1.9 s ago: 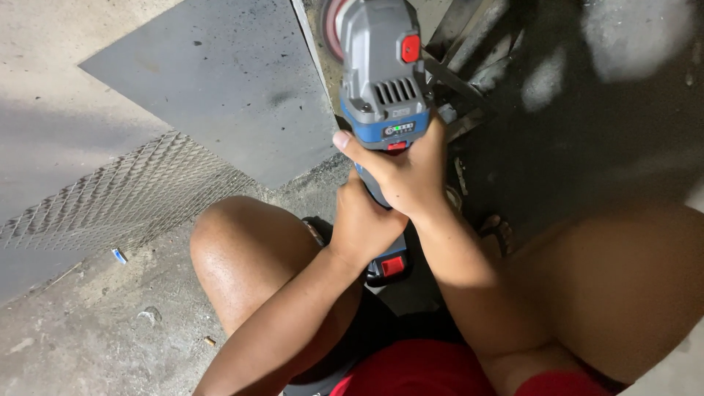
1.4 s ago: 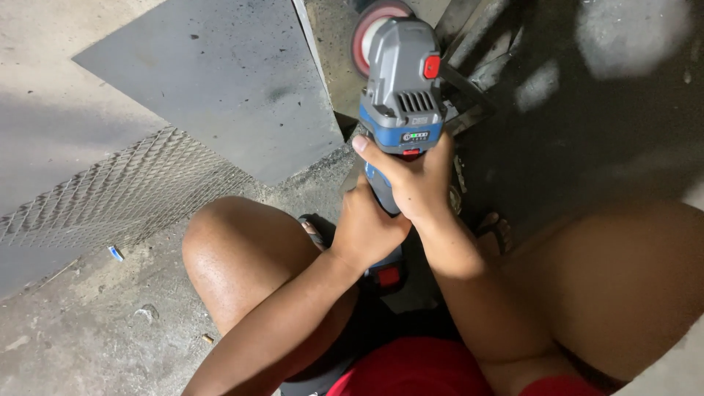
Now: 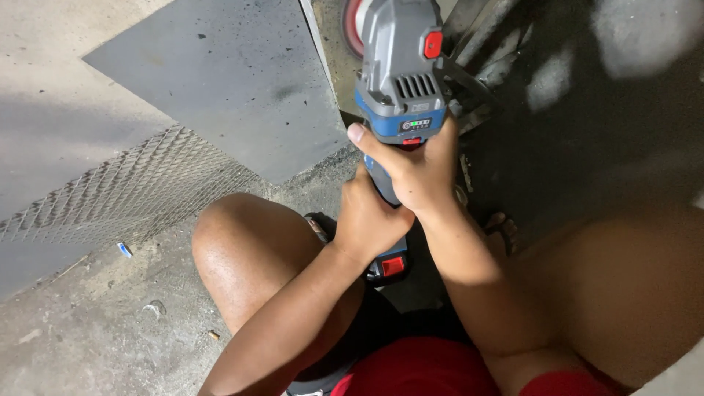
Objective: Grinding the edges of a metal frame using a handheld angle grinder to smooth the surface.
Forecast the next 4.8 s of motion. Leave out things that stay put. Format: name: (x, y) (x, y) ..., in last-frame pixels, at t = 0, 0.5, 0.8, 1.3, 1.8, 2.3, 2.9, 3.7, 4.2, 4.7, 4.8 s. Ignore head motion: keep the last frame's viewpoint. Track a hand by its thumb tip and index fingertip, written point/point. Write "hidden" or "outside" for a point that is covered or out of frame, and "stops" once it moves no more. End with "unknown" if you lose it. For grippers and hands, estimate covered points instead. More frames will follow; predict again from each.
blue and gray cordless angle grinder: (400, 119) (400, 104) (401, 115) (413, 125) (403, 117) (423, 130) (439, 132) (442, 138) stops
left hand: (412, 193)/(385, 179) (418, 175)/(392, 163) (416, 181)/(393, 173) (420, 196)/(391, 183) (416, 189)/(389, 177) (419, 204)/(391, 183) (410, 207)/(389, 174) (416, 197)/(392, 175) (421, 199)/(398, 171) (425, 199)/(404, 170) (424, 196)/(406, 169)
right hand: (361, 133)/(376, 107) (350, 121)/(380, 76) (360, 130)/(377, 119) (368, 140)/(392, 108) (354, 133)/(385, 95) (372, 140)/(402, 113) (410, 131)/(429, 130) (417, 130)/(438, 132) (418, 129)/(441, 129) (422, 129)/(443, 128) (409, 130)/(439, 125)

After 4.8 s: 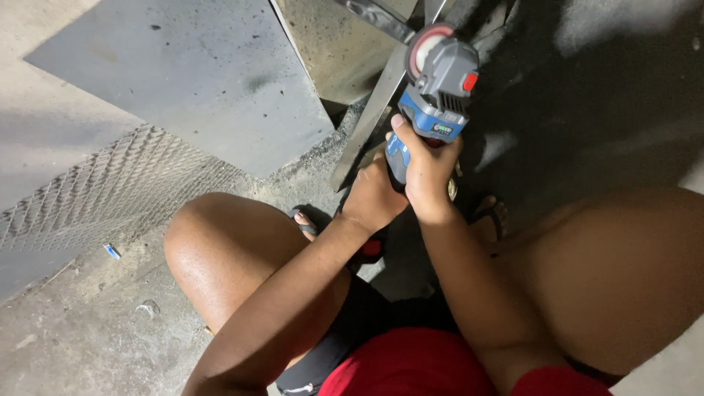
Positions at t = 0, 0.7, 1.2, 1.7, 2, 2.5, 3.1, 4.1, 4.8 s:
blue and gray cordless angle grinder: (426, 119) (423, 123) (426, 124) (427, 126) (422, 123) (426, 125) (419, 123) (411, 119) (393, 116)
left hand: (407, 183)/(388, 156) (410, 181)/(387, 155) (410, 186)/(387, 162) (406, 192)/(380, 169) (412, 186)/(383, 166) (404, 189)/(377, 168) (403, 190)/(374, 166) (400, 190)/(373, 159) (394, 181)/(358, 146)
right hand: (387, 115)/(419, 108) (389, 119)/(414, 111) (398, 119)/(422, 114) (397, 124)/(419, 121) (388, 121)/(411, 113) (400, 124)/(414, 123) (382, 123)/(412, 112) (369, 119)/(396, 106) (344, 125)/(373, 94)

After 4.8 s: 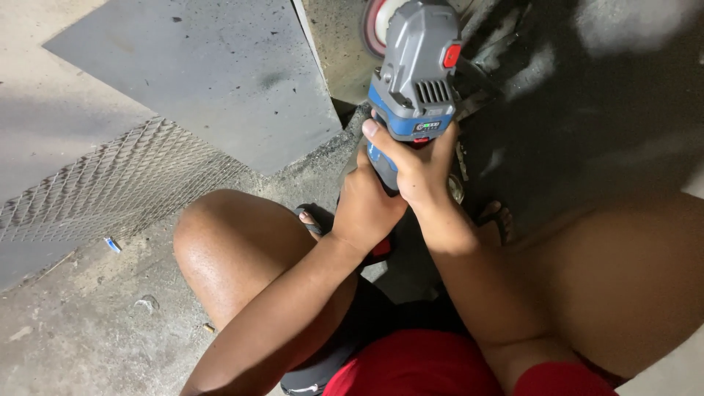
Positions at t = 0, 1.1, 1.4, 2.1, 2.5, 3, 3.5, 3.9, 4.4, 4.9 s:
blue and gray cordless angle grinder: (409, 118) (437, 123) (446, 124) (442, 118) (432, 121) (428, 123) (427, 123) (434, 124) (435, 123) (429, 124)
left hand: (408, 183)/(371, 147) (410, 191)/(386, 163) (416, 190)/(392, 164) (416, 187)/(391, 156) (413, 192)/(386, 160) (405, 193)/(380, 162) (413, 191)/(385, 164) (409, 197)/(382, 165) (408, 194)/(381, 165) (414, 196)/(383, 169)
right hand: (362, 126)/(391, 95) (405, 125)/(427, 120) (420, 117)/(437, 117) (414, 108)/(443, 112) (397, 116)/(426, 109) (387, 119)/(421, 107) (382, 119)/(420, 106) (401, 115)/(429, 115) (404, 115)/(434, 110) (396, 121)/(418, 112)

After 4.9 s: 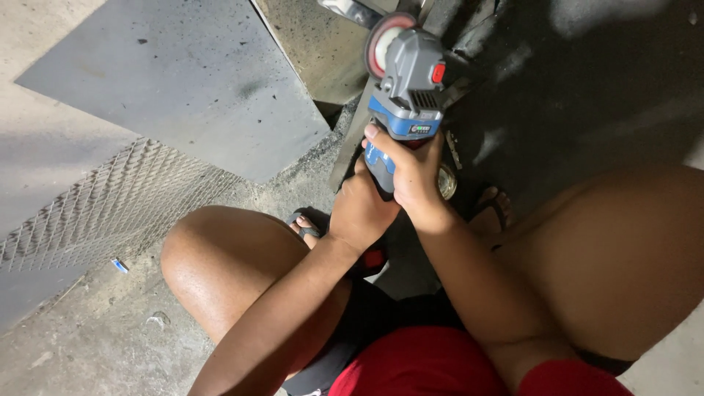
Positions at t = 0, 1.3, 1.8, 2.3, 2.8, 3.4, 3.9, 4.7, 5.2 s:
blue and gray cordless angle grinder: (401, 121) (414, 113) (385, 112) (385, 109) (324, 95) (341, 114) (315, 114) (319, 115) (345, 116)
left hand: (396, 195)/(364, 169) (398, 187)/(372, 157) (396, 187)/(353, 157) (390, 192)/(350, 156) (371, 172)/(327, 131) (378, 184)/(342, 164) (370, 177)/(333, 158) (371, 183)/(335, 166) (376, 185)/(345, 167)
right hand: (362, 123)/(386, 111) (376, 108)/(408, 105) (327, 129)/(371, 87) (330, 117)/(373, 95) (263, 122)/(274, 79) (287, 137)/(320, 79) (261, 137)/(276, 100) (268, 141)/(280, 107) (292, 141)/(323, 91)

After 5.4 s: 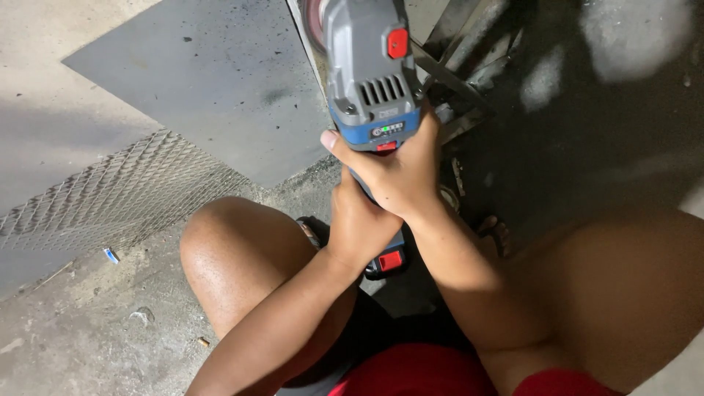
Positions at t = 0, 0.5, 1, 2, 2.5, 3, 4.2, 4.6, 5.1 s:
blue and gray cordless angle grinder: (376, 123) (390, 123) (375, 115) (397, 119) (403, 124) (392, 126) (386, 126) (416, 136) (433, 140)
left hand: (404, 191)/(371, 173) (405, 194)/(377, 175) (404, 186)/(372, 166) (414, 185)/(381, 163) (414, 199)/(380, 170) (409, 192)/(374, 165) (410, 191)/(376, 163) (421, 205)/(385, 175) (417, 210)/(389, 180)
right hand: (334, 138)/(352, 118) (350, 136)/(368, 111) (333, 130)/(349, 109) (362, 135)/(379, 100) (357, 137)/(391, 104) (344, 142)/(380, 103) (338, 143)/(371, 102) (374, 149)/(404, 126) (403, 141)/(428, 140)

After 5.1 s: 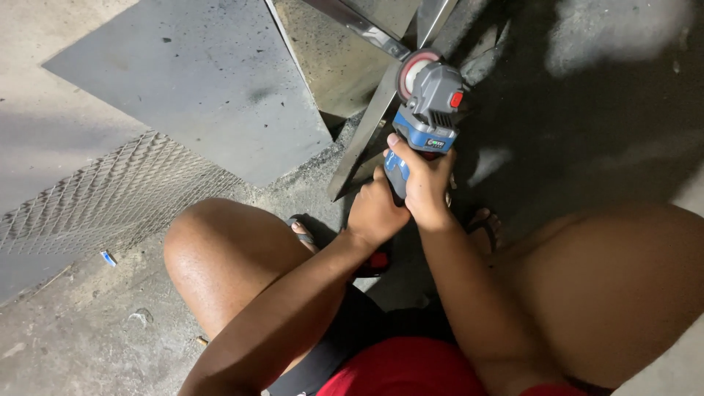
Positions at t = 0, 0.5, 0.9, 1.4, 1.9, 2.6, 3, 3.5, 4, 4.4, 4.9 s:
blue and gray cordless angle grinder: (420, 132) (418, 134) (420, 133) (415, 135) (409, 138) (395, 133) (384, 122) (414, 133) (393, 118) (413, 129) (426, 128)
left hand: (406, 203)/(378, 174) (402, 201)/(378, 171) (400, 201)/(376, 174) (401, 201)/(375, 172) (394, 199)/(372, 170) (395, 200)/(368, 172) (396, 185)/(354, 149) (388, 206)/(367, 174) (395, 186)/(358, 155) (391, 200)/(369, 168) (400, 195)/(379, 166)
right hand: (389, 134)/(415, 133) (384, 132)/(417, 129) (392, 131)/(414, 128) (384, 136)/(404, 131) (376, 138)/(404, 127) (354, 140)/(388, 116) (335, 133)/(372, 100) (380, 130)/(409, 124) (347, 126)/(376, 103) (379, 126)/(409, 119) (396, 123)/(432, 127)

